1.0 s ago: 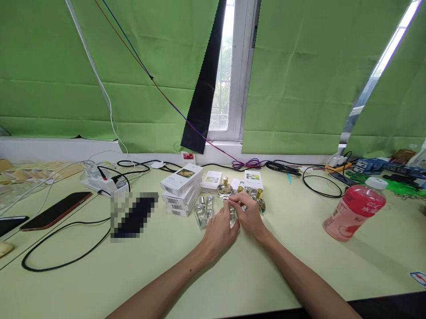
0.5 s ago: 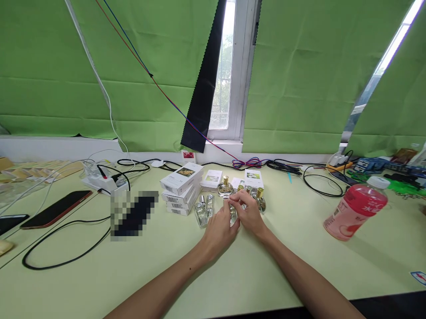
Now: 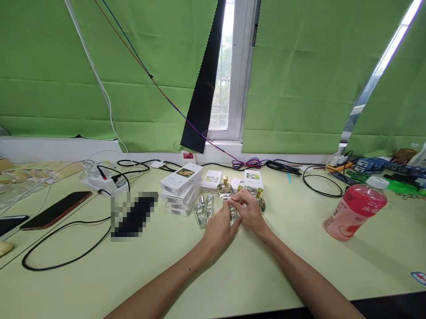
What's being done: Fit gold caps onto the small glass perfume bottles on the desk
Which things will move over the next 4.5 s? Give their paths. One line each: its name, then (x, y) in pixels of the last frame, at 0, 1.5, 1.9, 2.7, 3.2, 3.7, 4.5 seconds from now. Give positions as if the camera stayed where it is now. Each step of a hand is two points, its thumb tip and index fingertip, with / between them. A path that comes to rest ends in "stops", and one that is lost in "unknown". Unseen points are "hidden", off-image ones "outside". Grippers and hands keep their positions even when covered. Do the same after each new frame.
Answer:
right hand: (230, 199)/(232, 205) (231, 199)/(230, 202) (230, 198)/(233, 204) (230, 200)/(231, 198) (232, 200)/(229, 198) (232, 200)/(230, 195) (232, 196)/(231, 192)

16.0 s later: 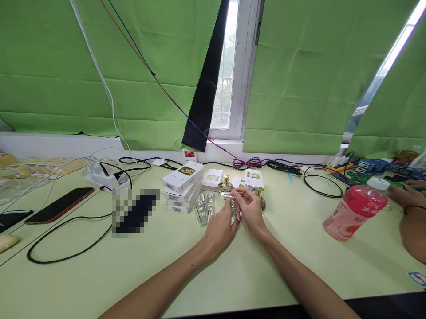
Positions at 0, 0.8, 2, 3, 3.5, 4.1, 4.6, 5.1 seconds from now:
right hand: (234, 192)/(233, 193) (232, 199)/(228, 196) (232, 197)/(235, 204) stops

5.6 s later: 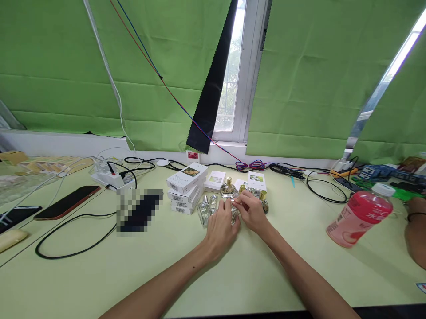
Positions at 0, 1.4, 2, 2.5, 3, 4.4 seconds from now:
left hand: (235, 215)/(233, 207) (230, 217)/(235, 197) (235, 221)/(237, 197) (234, 218)/(236, 197) (237, 216)/(236, 205) (238, 215)/(235, 208)

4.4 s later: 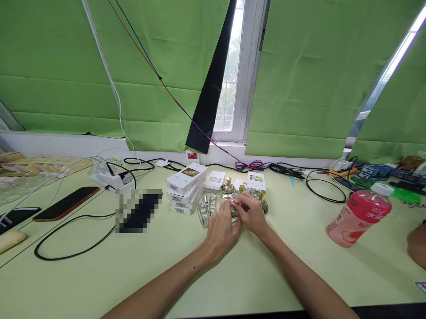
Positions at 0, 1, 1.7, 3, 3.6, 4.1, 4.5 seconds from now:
right hand: (233, 202)/(235, 208) (235, 200)/(232, 200) stops

